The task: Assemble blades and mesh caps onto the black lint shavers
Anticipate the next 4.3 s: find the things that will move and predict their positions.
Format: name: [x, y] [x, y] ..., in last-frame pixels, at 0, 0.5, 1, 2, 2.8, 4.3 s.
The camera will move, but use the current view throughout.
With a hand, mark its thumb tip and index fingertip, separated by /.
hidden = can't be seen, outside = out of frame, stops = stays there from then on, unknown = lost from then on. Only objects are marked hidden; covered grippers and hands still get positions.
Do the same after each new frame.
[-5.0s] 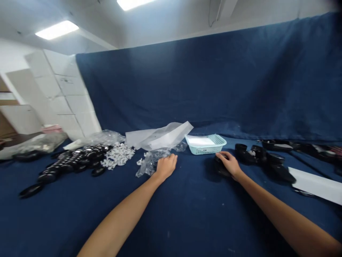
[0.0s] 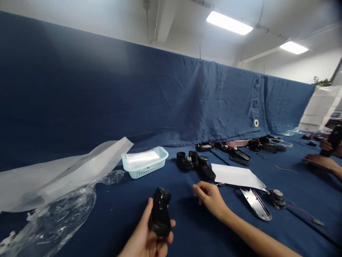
black lint shaver with silver mesh cap: [160, 213] [160, 210] [160, 208] [197, 209] [197, 210] [197, 225]
right hand: [193, 185]/[196, 196] [195, 182]/[197, 192] [194, 182]/[195, 192] [198, 191]/[186, 194] [197, 190]/[188, 198] [216, 184]/[218, 183]

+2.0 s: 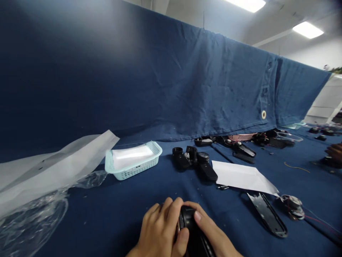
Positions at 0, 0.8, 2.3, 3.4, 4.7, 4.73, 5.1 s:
black lint shaver with silver mesh cap: [194, 235] [195, 238] [194, 254] [196, 256] stops
left hand: [183, 230]/[181, 200] [181, 223]/[185, 203] [187, 234]/[187, 223] stops
right hand: [196, 209]/[181, 207] [195, 209]/[183, 215] [218, 187]/[220, 186] [224, 185]/[226, 184] [222, 184]/[221, 179] [221, 184]/[221, 178] [221, 180]/[222, 177]

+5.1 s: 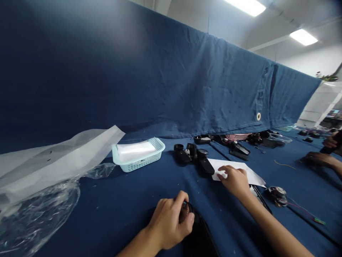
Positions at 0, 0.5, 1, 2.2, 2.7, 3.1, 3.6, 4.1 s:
black lint shaver with silver mesh cap: [197, 232] [196, 236] outside outside [158, 247] [156, 241] [151, 238] [153, 237]
left hand: [191, 215]/[189, 207] [188, 216]/[184, 203] outside/[136, 238] outside/[137, 214] outside/[137, 214] [139, 247]/[135, 205] [126, 233]/[136, 202] [133, 241]/[136, 204]
right hand: [218, 174]/[219, 171] [211, 174]/[214, 178] [153, 218]/outside [153, 206]/outside outside/[148, 242] [161, 218]/[140, 247] [159, 238]/[148, 204] [160, 235]/[151, 200]

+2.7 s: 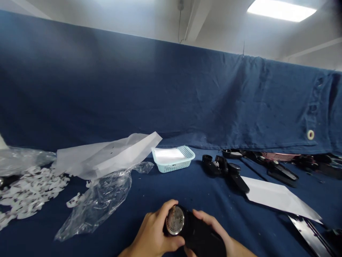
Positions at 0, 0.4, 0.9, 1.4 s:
black lint shaver with silver mesh cap: [199, 235] [195, 230] [191, 226] [192, 227]
left hand: [184, 247]/[178, 203] [181, 230]/[176, 196] [170, 217]/[178, 193] [175, 225]/[179, 195]
right hand: [208, 253]/[187, 230] [198, 213]/[181, 231] [198, 228]/[185, 199] [199, 227]/[185, 197]

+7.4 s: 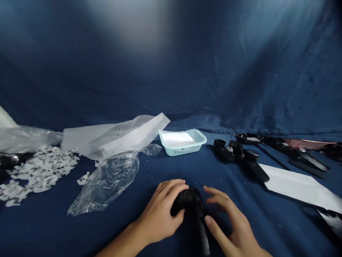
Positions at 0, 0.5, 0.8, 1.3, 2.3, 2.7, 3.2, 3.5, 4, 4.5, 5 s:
black lint shaver with silver mesh cap: [199, 217] [205, 223] [204, 226] [204, 226] [199, 215] [197, 214] [195, 207] [196, 205] [188, 204] [189, 203] [193, 212]
left hand: [179, 209]/[190, 189] [181, 213]/[194, 192] [182, 216]/[196, 191] [182, 215]/[194, 188] [179, 205]/[189, 186] [178, 205]/[189, 186] [176, 200]/[185, 177] [175, 198]/[184, 176] [176, 192]/[179, 172] [181, 199]/[180, 172] [196, 247]/[189, 179]
right hand: [210, 219]/[208, 205] [210, 216]/[206, 196] [209, 217]/[204, 200] [206, 210]/[201, 204] outside/[197, 194] outside/[197, 199] [203, 247]/[193, 194] [200, 241]/[195, 193] [201, 216]/[195, 207] [207, 209]/[198, 186] [208, 214]/[197, 187]

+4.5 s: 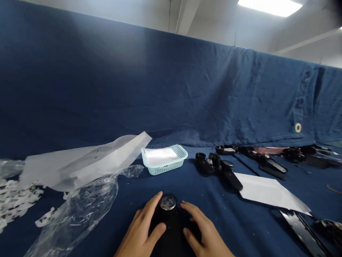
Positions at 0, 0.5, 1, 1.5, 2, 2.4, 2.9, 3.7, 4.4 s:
black lint shaver with silver mesh cap: [170, 228] [173, 240] [172, 239] [171, 242] [172, 239] [172, 239] [173, 240] [172, 237] [180, 237]
left hand: [161, 226]/[160, 195] outside/[169, 201] outside/[169, 202] outside/[169, 203] [175, 248]/[162, 199] [173, 247]/[160, 203] [172, 251]/[162, 205] [172, 239]/[159, 203] [161, 222]/[164, 225]
right hand: [189, 233]/[180, 208] [190, 239]/[178, 210] [189, 238]/[178, 213] [190, 234]/[178, 214] [187, 234]/[181, 211] [182, 246]/[178, 209] [182, 249]/[177, 212] [186, 232]/[181, 208] [189, 223]/[184, 219]

